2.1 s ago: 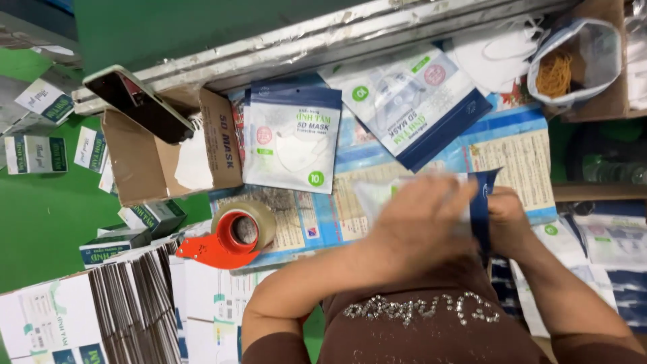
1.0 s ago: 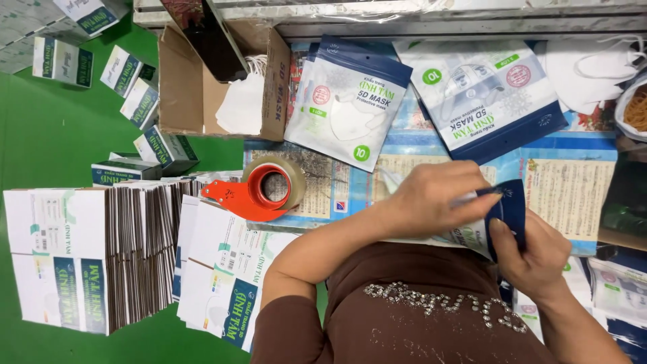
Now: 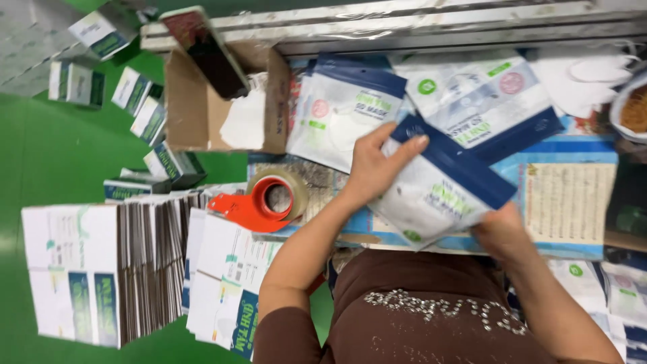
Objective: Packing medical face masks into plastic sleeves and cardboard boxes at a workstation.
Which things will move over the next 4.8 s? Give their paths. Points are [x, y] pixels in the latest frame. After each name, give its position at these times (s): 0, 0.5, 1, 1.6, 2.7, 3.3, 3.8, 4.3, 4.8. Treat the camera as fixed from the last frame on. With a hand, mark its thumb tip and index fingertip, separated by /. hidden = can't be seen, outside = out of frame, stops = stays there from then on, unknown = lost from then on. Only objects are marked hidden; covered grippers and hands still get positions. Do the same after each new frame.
white and navy mask pouch: [441, 186] [342, 98] [322, 36] [324, 66] stops
white and navy mask pouch: [477, 99] [477, 99] [477, 99] [477, 99] [477, 99] [477, 99] [415, 63] [433, 58] [429, 108]
bunch of white face masks: hidden hidden outside [346, 115] [420, 200] [423, 196] [509, 121] [497, 110] [455, 186]
left hand: [426, 145]/[422, 139] [365, 117]/[337, 91] [356, 98]/[328, 74] [357, 138]/[352, 123] [415, 183]/[422, 164] [413, 181]/[428, 150] [431, 118]/[439, 99] [441, 94]/[440, 87] [449, 162]/[436, 136]
right hand: [467, 208]/[459, 186] [355, 116]/[371, 85] outside [385, 143]/[377, 80] [427, 192]/[432, 173] [438, 181]/[436, 151] [476, 130]/[475, 117] [465, 118]/[474, 99] [447, 158]/[445, 139]

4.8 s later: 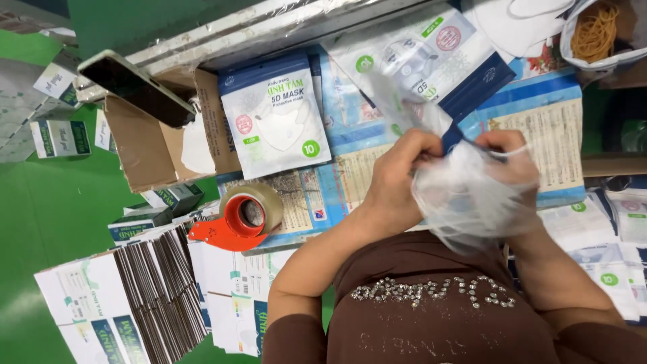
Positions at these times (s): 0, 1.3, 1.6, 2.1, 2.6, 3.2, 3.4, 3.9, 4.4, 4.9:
white and navy mask pouch: [425, 121] [456, 193] [458, 197] [434, 177] [345, 129] [336, 168] stops
white printed cardboard box: [238, 298] [238, 298] [238, 298] [238, 298] [238, 298] [299, 276] [307, 276] [254, 326] [211, 354] [210, 348]
left hand: [461, 181]/[439, 152] [450, 193]/[451, 178] [452, 198]/[450, 188] [395, 147]/[393, 145] [352, 130]/[324, 112] [264, 276]/[254, 275] [282, 279]/[265, 284] outside [255, 351]/[252, 335] [209, 326]/[202, 330]
right hand: [453, 163]/[448, 142] [484, 184]/[478, 157] [473, 197]/[472, 181] [487, 204]/[478, 181] [347, 145]/[361, 104] [364, 284]/[369, 277] [361, 283]/[373, 287] [322, 273]/[328, 273] [247, 301]/[213, 268] [270, 324]/[245, 305]

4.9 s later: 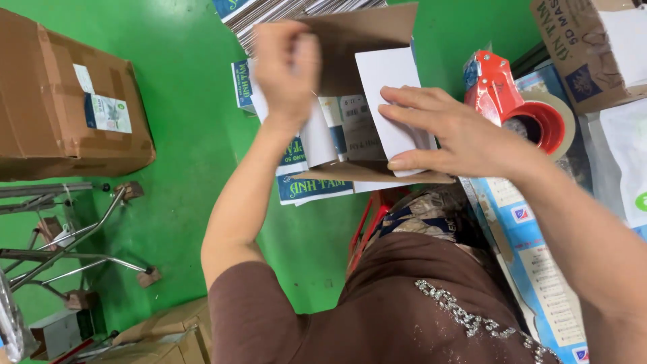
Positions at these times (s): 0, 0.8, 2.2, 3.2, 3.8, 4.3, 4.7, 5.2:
white printed cardboard box: [359, 106] [341, 105] [322, 121] [332, 129] [332, 110] [349, 108] [348, 109] [387, 98]
red tape dispenser: [516, 106] [516, 106] [361, 108] [316, 100] [396, 119] [455, 147] [556, 117] [542, 103]
left hand: [308, 39]/[298, 30] [324, 144]/[278, 72] [290, 82]/[273, 55] [271, 80]/[275, 72] [305, 110]/[290, 85] [309, 105]/[301, 108] [247, 104]/[269, 99] [239, 122]/[251, 114]
right hand: [395, 163]/[385, 101] [402, 142]/[409, 109] [385, 138]/[388, 95] [335, 124]/[344, 76] [420, 137]/[428, 93] [429, 195]/[441, 176] [472, 176]/[482, 147] [380, 171]/[368, 151]

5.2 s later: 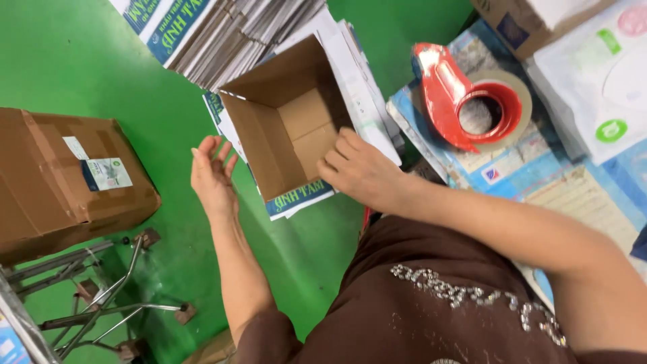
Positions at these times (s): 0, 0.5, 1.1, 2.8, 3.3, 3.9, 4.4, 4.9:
white printed cardboard box: [293, 121] [317, 119] [338, 138] [350, 191] stops
left hand: [195, 151]/[209, 139] [244, 92]/[234, 86] [306, 58]/[282, 50] [281, 46]/outside outside [643, 336]/outside outside outside
right hand: [337, 177]/[318, 161] [390, 177]/[391, 182] [402, 178]/[398, 175] unknown

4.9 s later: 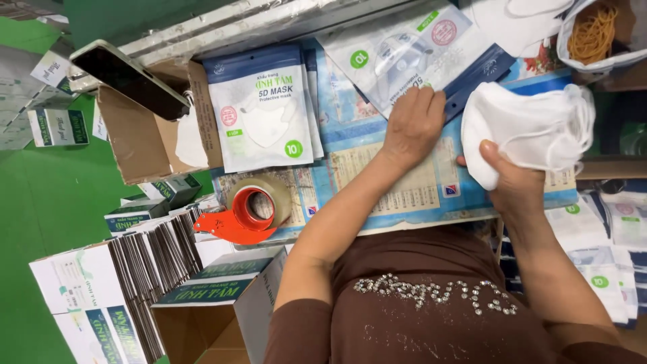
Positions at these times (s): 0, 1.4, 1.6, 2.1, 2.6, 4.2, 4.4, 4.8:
white and navy mask pouch: [414, 63] [486, 200] [489, 218] [477, 210] [402, 152] hidden hidden hidden
stack of filled mask pouches: hidden hidden hidden hidden hidden [423, 167] [298, 203] [238, 318]
left hand: [438, 109]/[442, 100] [493, 205]/[497, 174] [497, 227]/[489, 210] [498, 209]/[493, 197] [366, 117]/[355, 123] [403, 220]/[364, 184] [239, 276]/[257, 259] outside/[203, 346]
right hand: [485, 142]/[491, 115] [506, 193]/[513, 169] [467, 216]/[472, 181] [502, 209]/[503, 199] [459, 167]/[462, 179] [351, 298]/[329, 242] [392, 207]/[374, 190] [393, 222]/[388, 212]

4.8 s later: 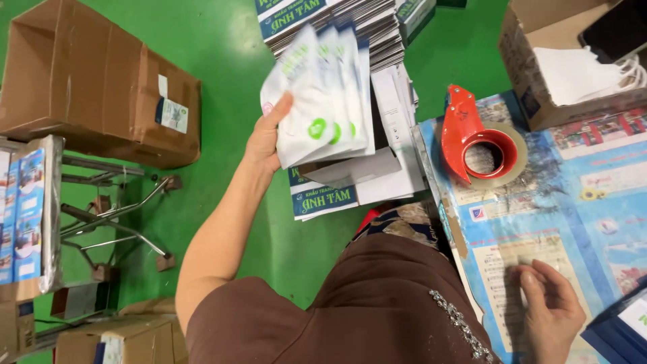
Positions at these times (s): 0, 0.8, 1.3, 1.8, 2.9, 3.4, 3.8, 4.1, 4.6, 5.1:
stack of filled mask pouches: [318, 99] hidden hidden hidden [402, 138] stops
white printed cardboard box: [349, 152] [324, 107] [354, 112] [403, 120] stops
left hand: [288, 99]/[303, 95] [307, 147]/[298, 142] unknown
right hand: [527, 276]/[534, 266] [517, 274]/[530, 258] outside outside outside unknown

